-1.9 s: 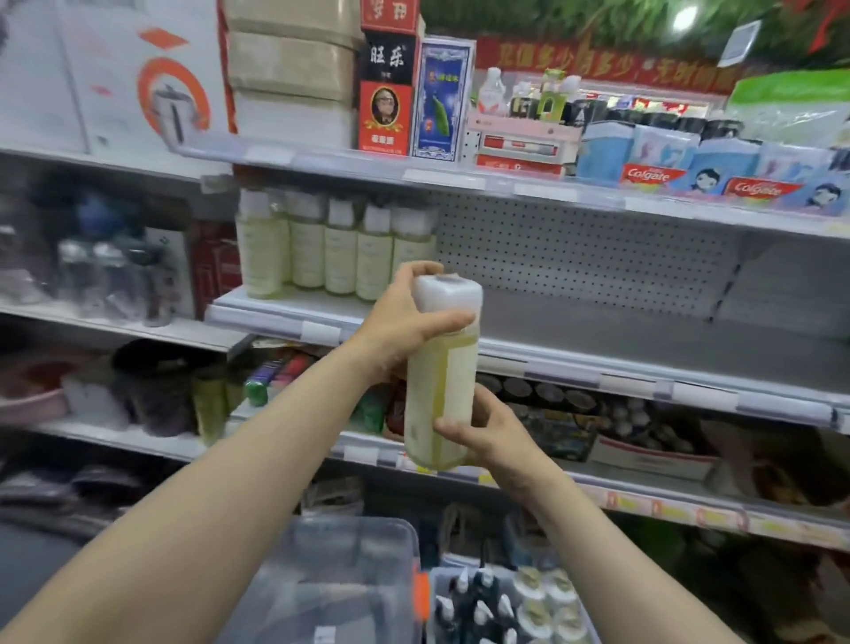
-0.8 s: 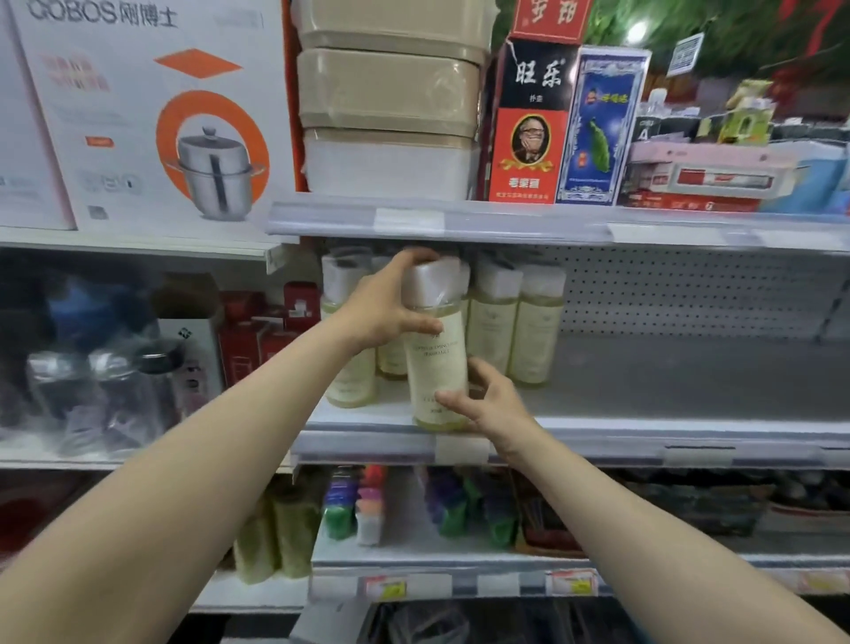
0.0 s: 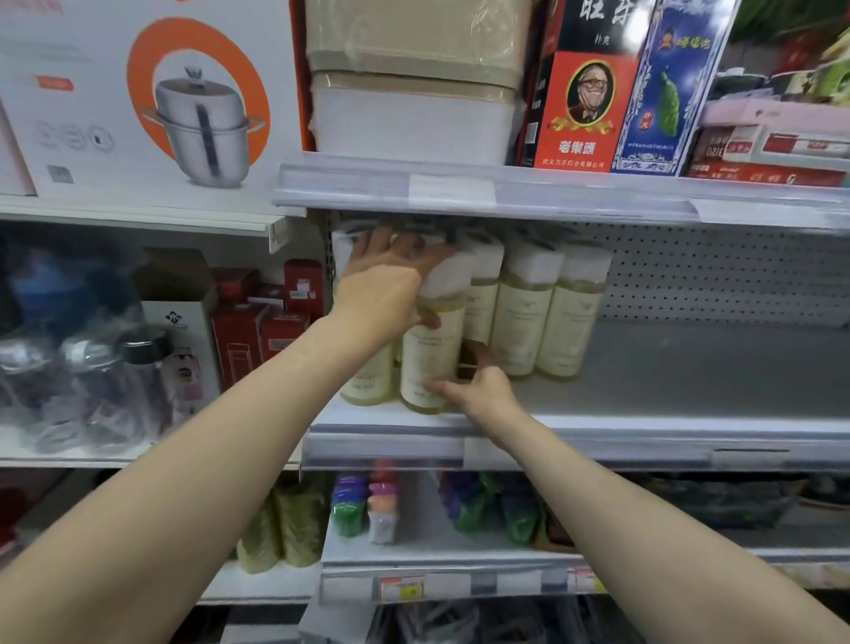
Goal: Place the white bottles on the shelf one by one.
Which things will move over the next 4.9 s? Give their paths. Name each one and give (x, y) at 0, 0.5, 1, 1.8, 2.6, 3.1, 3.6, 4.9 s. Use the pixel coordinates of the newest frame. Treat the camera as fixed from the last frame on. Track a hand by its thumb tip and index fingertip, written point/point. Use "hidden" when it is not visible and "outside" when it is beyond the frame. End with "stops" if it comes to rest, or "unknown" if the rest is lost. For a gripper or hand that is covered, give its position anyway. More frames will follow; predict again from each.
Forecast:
left hand: (440, 318)/(452, 235) (428, 308)/(439, 232) (442, 314)/(457, 246) outside outside outside outside outside
right hand: (423, 382)/(451, 346) (413, 373)/(442, 341) (462, 379)/(496, 341) outside outside outside outside outside

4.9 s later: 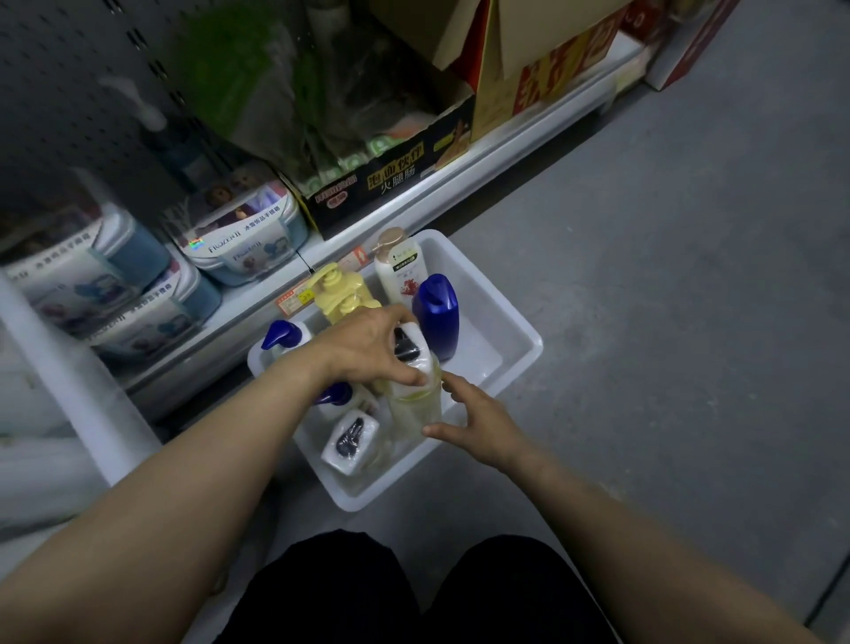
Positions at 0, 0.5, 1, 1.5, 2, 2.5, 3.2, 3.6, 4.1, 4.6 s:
pale yellow bottle with white cap: (414, 378) (403, 286) hidden hidden hidden hidden hidden hidden hidden hidden
left hand: (423, 379)/(420, 331) (420, 165)/(366, 119) unknown
right hand: (419, 427)/(433, 370) (400, 404)/(442, 283) unknown

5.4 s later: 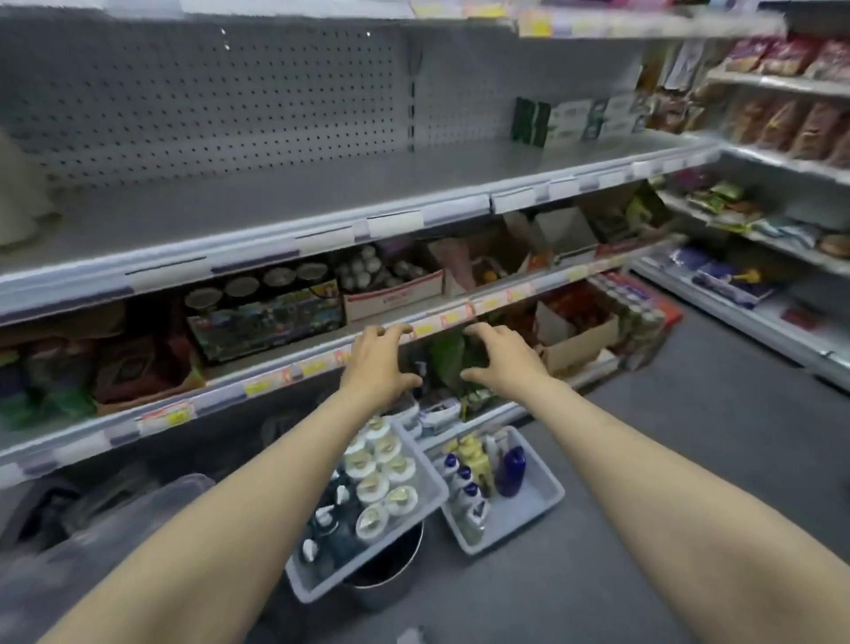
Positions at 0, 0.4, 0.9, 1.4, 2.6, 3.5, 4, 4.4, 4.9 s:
pale yellow bottle with white cap: (475, 519) (475, 519) (475, 519) (478, 516) (503, 486) (485, 308) (293, 237) (116, 205) outside
left hand: (422, 378)/(407, 328) (461, 388)/(447, 353) (490, 466)/(474, 448) (487, 521)/(469, 504) (508, 476)/(497, 470) (498, 254)/(473, 244) (293, 207)/(251, 134) (91, 173)/(36, 77) outside
right hand: (460, 371)/(466, 328) (497, 389)/(504, 358) (508, 468)/(518, 459) (495, 522)/(504, 515) (511, 506)/(515, 485) (489, 343)/(492, 305) (286, 285)/(298, 251) (114, 251)/(155, 223) outside/(23, 198)

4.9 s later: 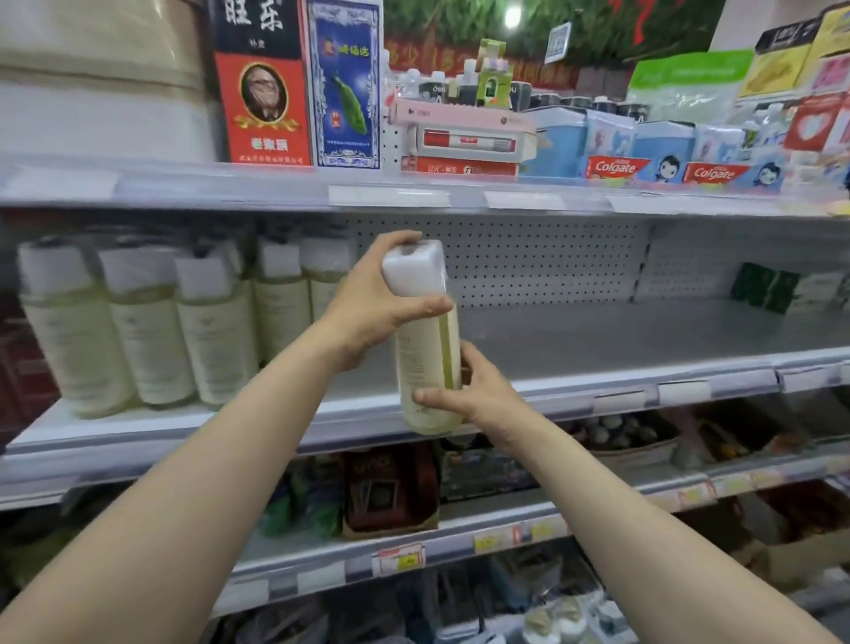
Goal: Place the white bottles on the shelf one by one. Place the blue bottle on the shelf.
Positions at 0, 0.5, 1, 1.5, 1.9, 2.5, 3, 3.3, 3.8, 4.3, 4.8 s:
pale yellow bottle with white cap: (425, 339) (370, 338) (326, 329) (293, 329) (283, 328) (284, 328) (277, 320) stops
left hand: (456, 305)/(427, 237) (385, 296)/(383, 242) (327, 280)/(326, 233) (296, 308)/(292, 240) (283, 319)/(282, 239) (286, 315)/(277, 227) (372, 358)/(362, 292) (475, 433)/(459, 372) (591, 593)/(553, 530) outside outside
right hand: (414, 392)/(432, 345) (358, 394)/(378, 347) (325, 381)/(343, 339) (288, 379)/(311, 337) (275, 377)/(299, 334) (284, 374)/(315, 336) (403, 372)/(416, 329) (517, 425)/(511, 370) (640, 567)/(622, 512) outside/(632, 638) outside

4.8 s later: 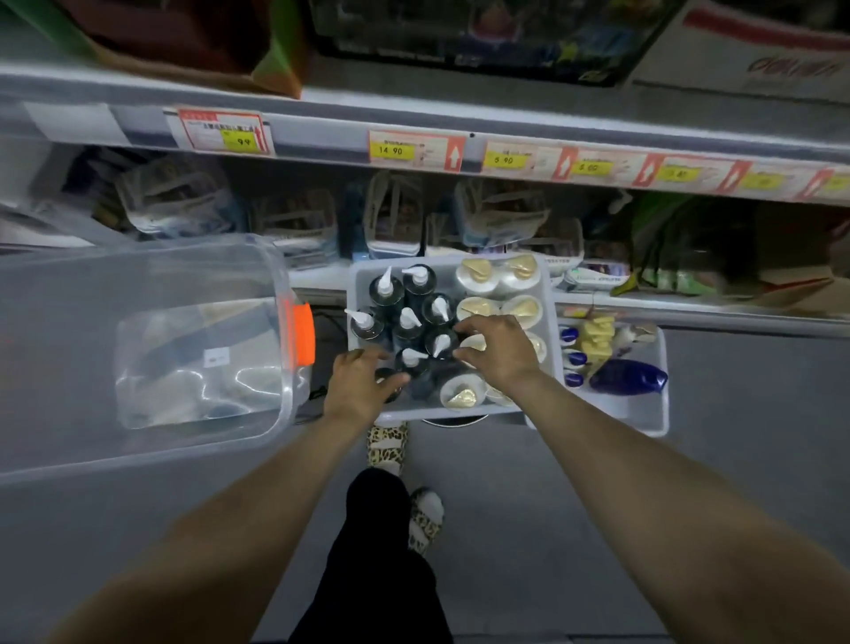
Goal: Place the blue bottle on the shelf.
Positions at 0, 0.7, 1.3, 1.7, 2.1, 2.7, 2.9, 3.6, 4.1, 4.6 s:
blue pump bottle: (442, 353) (443, 357) (442, 358) (443, 351) (469, 335) hidden hidden hidden hidden hidden
left hand: (406, 378)/(389, 359) (415, 367)/(412, 348) (415, 362)/(415, 351) (413, 345)/(412, 338) (431, 322)/(427, 318) unknown
right hand: (455, 353)/(457, 332) (440, 353)/(431, 333) (435, 352)/(431, 347) (437, 337)/(435, 333) (469, 314)/(473, 314) unknown

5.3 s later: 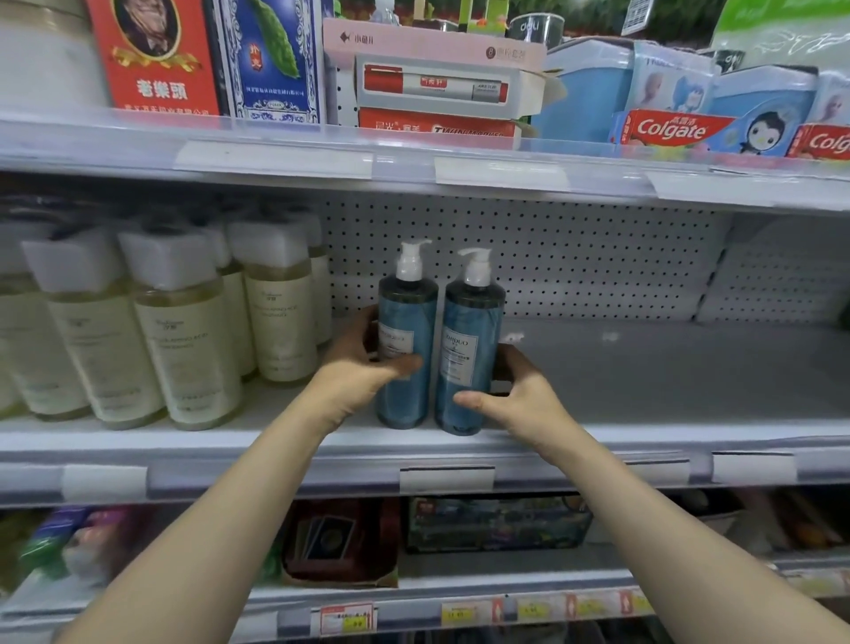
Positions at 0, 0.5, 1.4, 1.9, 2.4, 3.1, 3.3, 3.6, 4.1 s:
blue pump bottle: (405, 345) (398, 343) (404, 344) (393, 327) (384, 309) (386, 307) (383, 302) (377, 295) (367, 285)
blue pump bottle: (467, 352) (468, 348) (459, 343) (441, 331) (424, 301) (423, 301) (422, 300) (416, 295) (402, 285)
left hand: (423, 363)/(402, 320) (417, 340)/(369, 251) (420, 337)/(414, 213) (409, 319)/(403, 225) (398, 300)/(387, 220) (385, 311)/(388, 218) (384, 305)/(382, 208) (378, 299)/(373, 207) (366, 287)/(362, 201)
right hand: (455, 394)/(474, 351) (454, 392)/(475, 353) (449, 389)/(468, 356) (434, 373)/(453, 343) (419, 335)/(434, 309) (418, 333)/(434, 306) (417, 333)/(434, 307) (413, 328)/(426, 303) (399, 315)/(413, 291)

